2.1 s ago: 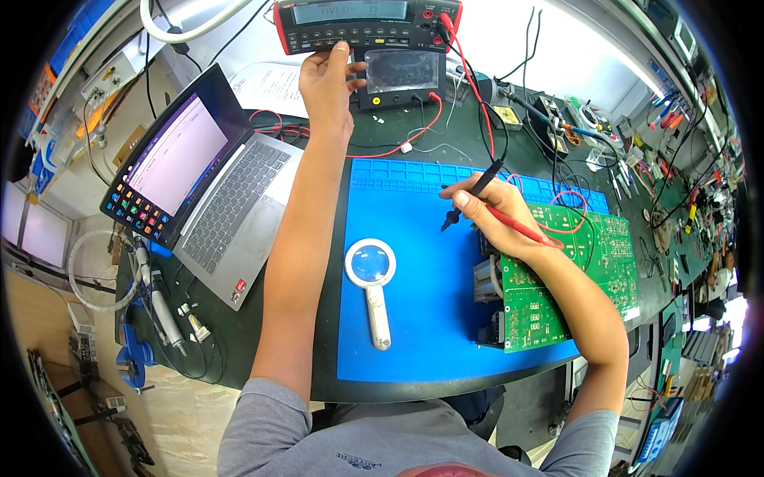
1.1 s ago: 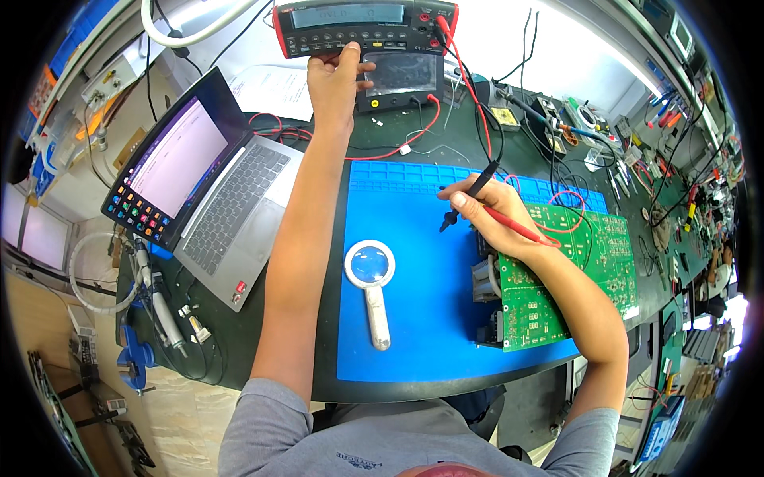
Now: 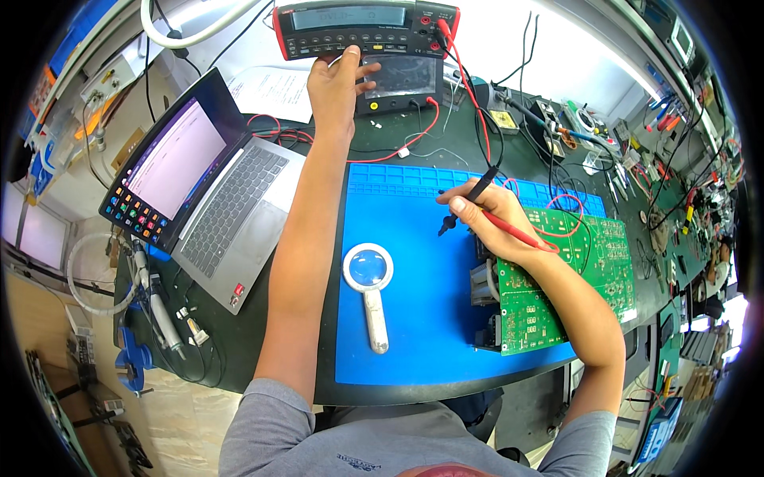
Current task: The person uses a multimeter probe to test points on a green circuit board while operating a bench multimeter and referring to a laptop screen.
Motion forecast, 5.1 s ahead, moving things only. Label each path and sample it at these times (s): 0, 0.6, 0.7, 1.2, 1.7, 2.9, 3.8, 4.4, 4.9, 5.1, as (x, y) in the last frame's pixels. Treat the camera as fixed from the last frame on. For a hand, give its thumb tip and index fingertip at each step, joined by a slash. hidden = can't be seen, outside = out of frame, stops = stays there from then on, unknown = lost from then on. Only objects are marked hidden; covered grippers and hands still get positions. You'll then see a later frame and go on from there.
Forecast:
left hand: (356, 47)/(350, 54) (305, 46)/(319, 49) (305, 44)/(318, 49) (304, 43)/(319, 47) (303, 51)/(317, 51) (305, 58)/(317, 51) (302, 51)/(317, 51) stops

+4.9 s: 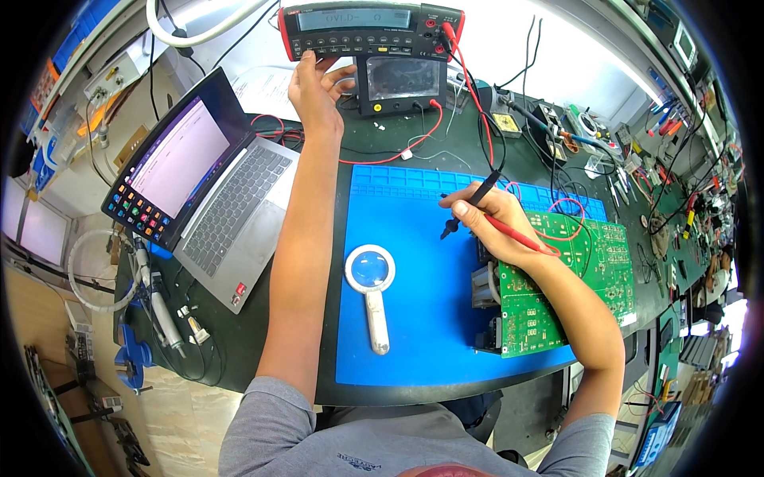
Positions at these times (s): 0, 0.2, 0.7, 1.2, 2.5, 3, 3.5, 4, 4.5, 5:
black multimeter probe: (472, 202) (470, 201) (471, 201) (469, 201) (505, 182) (500, 176) (434, 105) (449, 109) (453, 114) (457, 116)
red and yellow multimeter probe: (492, 221) (491, 220) (491, 220) (489, 220) (522, 210) (519, 214) (520, 234) (511, 241) (508, 238) (506, 236)
left hand: (308, 52)/(321, 52) (307, 52)/(321, 52) (308, 52)/(321, 53) (305, 53)/(320, 53) (433, 131)/(419, 139) (489, 205)/(477, 198) (453, 130)/(449, 144) (462, 135)/(454, 153) (462, 138)/(454, 156) (464, 143)/(459, 155)
right hand: (454, 206)/(450, 207) (454, 205)/(448, 206) (454, 205)/(449, 207) (453, 205)/(448, 208) (495, 173)/(479, 171) (491, 179)/(484, 159) (479, 206)/(479, 192) (467, 220)/(475, 210) (466, 218)/(474, 211) (469, 214)/(473, 205)

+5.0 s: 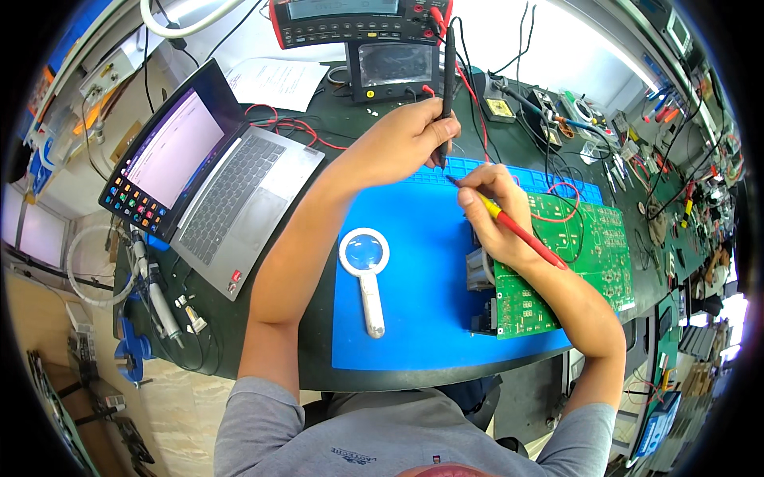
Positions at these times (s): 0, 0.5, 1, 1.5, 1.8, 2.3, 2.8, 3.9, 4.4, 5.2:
black multimeter probe: (448, 98) (469, 158) (478, 174) (479, 175) (478, 176) stops
red and yellow multimeter probe: (500, 216) (510, 188) (504, 195) stops
left hand: (456, 123)/(451, 136) (454, 179)/(443, 166) (293, 42)/(289, 43) (294, 41)/(287, 43) (293, 41)/(286, 42) (292, 31)/(286, 41) (292, 33)/(287, 40) (293, 37)/(287, 41) (294, 37)/(289, 42) (307, 36)/(285, 41)
right hand: (461, 194)/(466, 185) (479, 170)/(475, 156) (472, 167)/(464, 170) (472, 169)/(463, 171) (471, 171)/(463, 173) stops

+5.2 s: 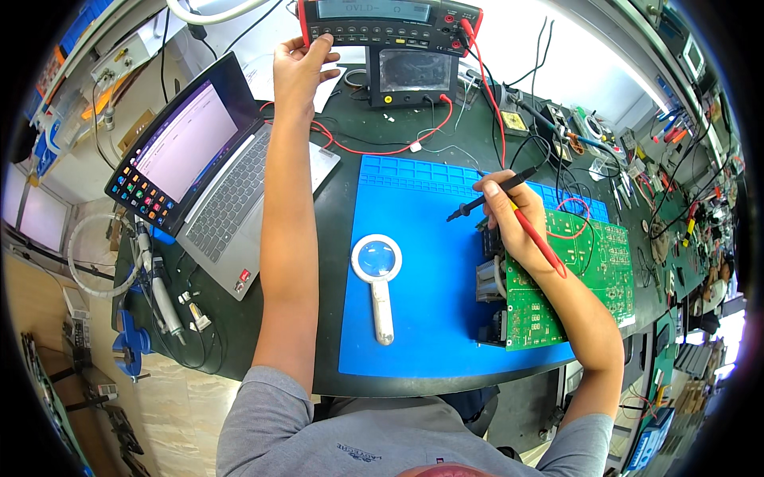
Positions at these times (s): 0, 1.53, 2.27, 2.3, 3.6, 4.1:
black multimeter probe: (492, 193) (491, 193) (493, 193) (492, 193) (474, 190) (475, 184)
red and yellow multimeter probe: (517, 212) (517, 213) (517, 212) (516, 212) (504, 205) (508, 197)
right hand: (487, 187)/(477, 190) (487, 187)/(476, 189) (485, 188)/(478, 193) (485, 187)/(478, 192) (471, 185)/(463, 185) (474, 179)/(465, 176)

